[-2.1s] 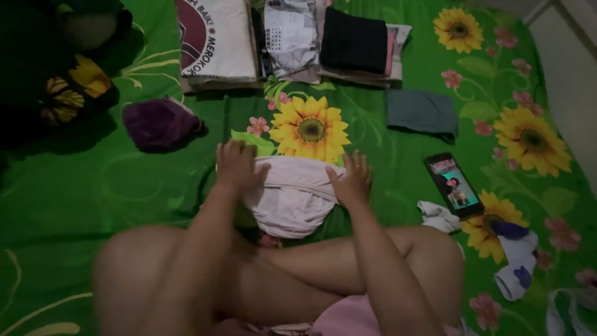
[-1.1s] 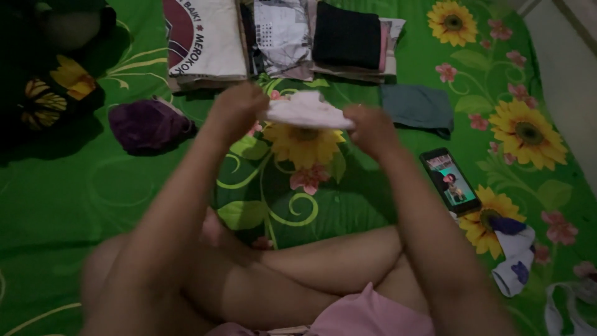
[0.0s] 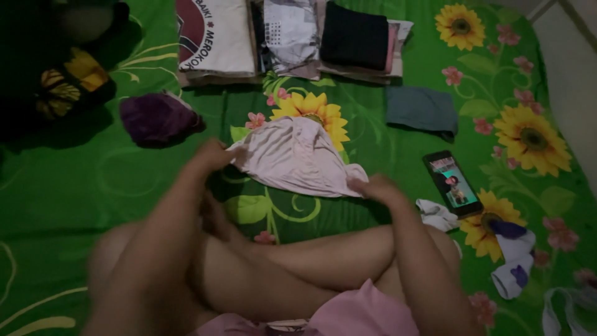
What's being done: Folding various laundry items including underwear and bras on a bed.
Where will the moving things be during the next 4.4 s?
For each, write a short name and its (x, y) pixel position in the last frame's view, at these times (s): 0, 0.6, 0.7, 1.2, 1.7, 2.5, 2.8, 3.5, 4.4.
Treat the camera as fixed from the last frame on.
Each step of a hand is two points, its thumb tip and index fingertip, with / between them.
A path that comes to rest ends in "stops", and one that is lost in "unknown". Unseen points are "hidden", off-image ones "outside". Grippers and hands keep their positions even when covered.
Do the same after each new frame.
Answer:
pale pink underwear: (297, 161) (297, 176) (297, 176) (283, 170) (287, 170) (295, 172) (295, 173) (295, 178) (297, 187)
left hand: (243, 152)/(227, 159) (244, 196)/(233, 185) (246, 181)/(232, 182) (252, 179)/(241, 168) (264, 167)/(253, 156) (316, 242)/(312, 199) (314, 240)/(312, 197) (323, 196)/(316, 193) (307, 210)/(306, 199)
right hand: (351, 180)/(370, 189) (359, 194)/(361, 189) (353, 192)/(350, 187) (272, 230)/(270, 192) (277, 217)/(278, 184) (299, 146)/(315, 134) (312, 144)/(313, 135) (316, 224)/(302, 213) (304, 196)/(300, 176)

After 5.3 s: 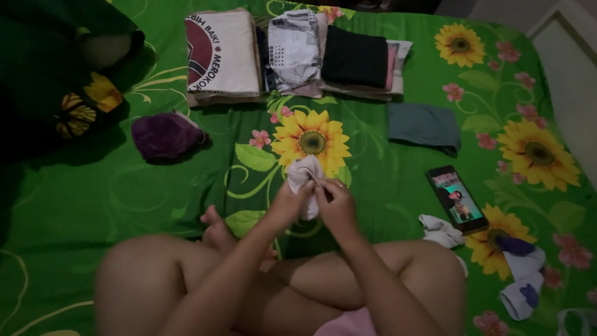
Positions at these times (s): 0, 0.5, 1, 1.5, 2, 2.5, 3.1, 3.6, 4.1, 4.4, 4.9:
pale pink underwear: (306, 182) (311, 195) (308, 194) (321, 200) (315, 200) (317, 201) (315, 185) (177, 150) (149, 174) (161, 175) (161, 175)
left hand: (309, 182)/(313, 177) (300, 183)/(317, 180) (280, 167)/(311, 167) (301, 168)/(323, 182) (319, 184)/(306, 181) (303, 173)/(306, 177) (315, 181)/(307, 179) (169, 158)/(173, 163) (129, 162)/(108, 176) (266, 156)/(247, 133) (356, 242)/(361, 238)
right hand: (317, 186)/(320, 179) (328, 179)/(312, 178) (318, 195)/(304, 195) (344, 178)/(315, 177) (322, 204)/(318, 178) (339, 171)/(328, 174) (333, 174)/(327, 180) (342, 175)/(334, 177) (324, 189)/(324, 184) (329, 195)/(328, 193) outside

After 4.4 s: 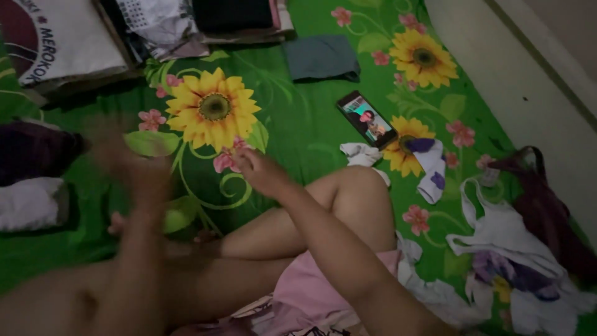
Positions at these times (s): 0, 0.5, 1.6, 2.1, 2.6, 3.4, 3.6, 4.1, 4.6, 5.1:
cream padded bra: hidden (436, 325) (436, 325) (453, 250) (250, 71) (208, 162) (206, 167) (202, 163) (204, 168) (210, 164)
white strappy camisole bra: (508, 241) (508, 241) (518, 247) (516, 256) (516, 256) hidden hidden hidden hidden hidden
left hand: (151, 138)/(112, 117) (277, 195)/(281, 190) (285, 204)/(290, 198) (272, 199)/(276, 189) (249, 186)/(229, 124) (195, 149)/(215, 143) (195, 149)/(207, 144) (196, 155)/(201, 137) (190, 149)/(198, 138) (196, 151)/(212, 140)
right hand: (236, 159)/(237, 156) (440, 223)/(444, 218) (495, 285)/(506, 280) (477, 214)/(457, 205) outside (241, 182)/(231, 163) (243, 207)/(226, 182) (241, 166)/(225, 155) (258, 165)/(231, 154) (247, 137)/(232, 123)

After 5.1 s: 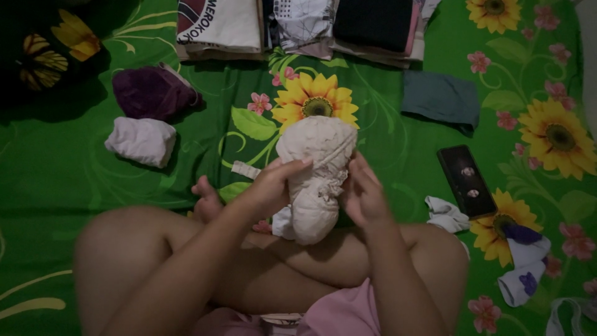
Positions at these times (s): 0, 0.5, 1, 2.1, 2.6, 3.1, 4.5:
left hand: (306, 160)/(321, 154) (312, 163)/(326, 160) (303, 149)/(317, 152) (296, 152)/(306, 154) (314, 169)/(321, 152) (314, 167)/(319, 154) (310, 177)/(306, 165)
right hand: (355, 162)/(342, 142) (358, 162)/(344, 149) (368, 158)/(363, 164) (364, 165)/(351, 145) (352, 176)/(344, 155) (341, 184)/(327, 168) (335, 170)/(343, 167)

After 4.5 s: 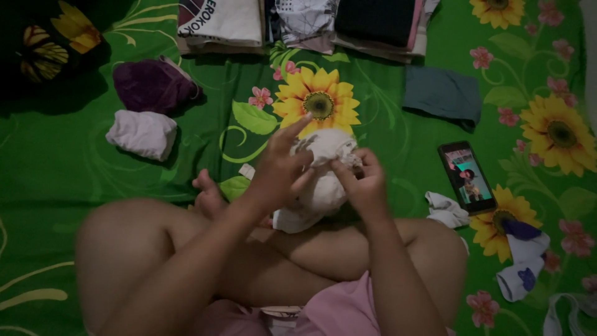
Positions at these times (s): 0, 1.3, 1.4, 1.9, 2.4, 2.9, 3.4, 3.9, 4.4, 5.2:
cream padded bra: (320, 175) (305, 180) (307, 180) (323, 177) (326, 173) (327, 173) (313, 173) (138, 63) (129, 99) (285, 149)
left hand: (310, 170)/(307, 158) (278, 128)/(297, 136) (284, 127)/(304, 136) (308, 174)/(313, 167) (310, 158)/(310, 170) (300, 143)/(309, 142) (299, 144)/(319, 154) (153, 93)/(180, 84) (32, 83)/(63, 47) (316, 181)/(323, 152)
right hand: (335, 163)/(344, 161) (328, 185)/(322, 176) (333, 175)/(328, 172) (352, 161)/(344, 156) (374, 157)/(352, 145) (374, 172)/(358, 149) (358, 151)/(356, 146) (384, 147)/(380, 146) (275, 200)/(291, 184) (409, 146)/(384, 150)

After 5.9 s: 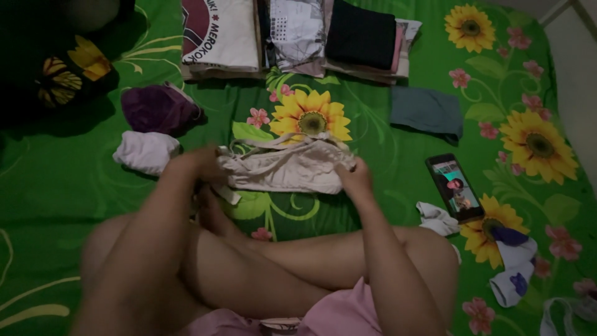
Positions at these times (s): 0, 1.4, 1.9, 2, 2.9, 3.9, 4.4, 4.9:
cream padded bra: (285, 166) (284, 161) (310, 168) (309, 170) (316, 167) (152, 101) (145, 110) (182, 113)
left hand: (227, 183)/(215, 160) (219, 140)/(215, 152) (338, 178)/(325, 171) (344, 176)/(343, 179) (343, 198)/(335, 165) (131, 105)/(126, 113) (170, 115)/(135, 93) (246, 130)/(226, 97)
right hand: (335, 165)/(345, 160) (331, 172)/(339, 159) (328, 178)/(332, 163) (326, 184)/(332, 165) (331, 176)/(325, 171) (324, 174)/(318, 178) (321, 181)/(317, 187) (321, 193)/(321, 192)

